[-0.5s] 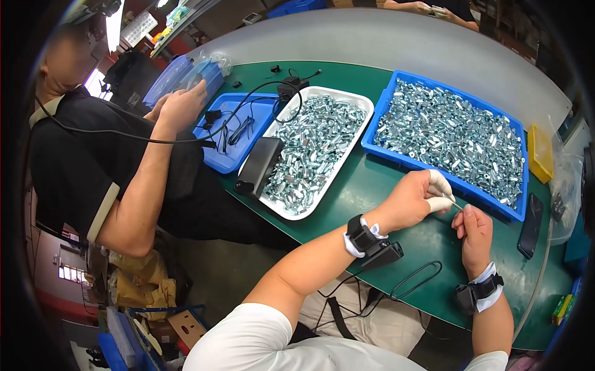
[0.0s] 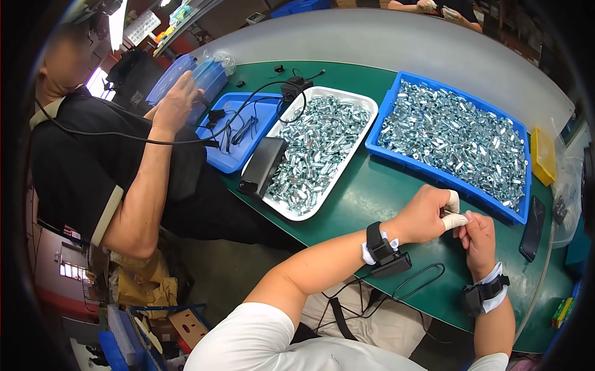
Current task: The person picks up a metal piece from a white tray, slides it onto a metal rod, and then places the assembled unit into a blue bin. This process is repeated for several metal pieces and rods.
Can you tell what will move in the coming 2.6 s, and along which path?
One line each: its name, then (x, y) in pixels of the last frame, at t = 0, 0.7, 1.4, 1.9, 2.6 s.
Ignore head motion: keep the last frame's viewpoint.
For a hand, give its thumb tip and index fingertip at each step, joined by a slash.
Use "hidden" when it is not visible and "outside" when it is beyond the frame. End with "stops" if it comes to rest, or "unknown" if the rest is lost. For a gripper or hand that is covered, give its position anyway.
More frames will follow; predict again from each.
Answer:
left hand: (462, 220)/(450, 218) (364, 134)/(361, 125) (439, 141)/(441, 130) (443, 188)/(453, 178) (441, 204)/(447, 198)

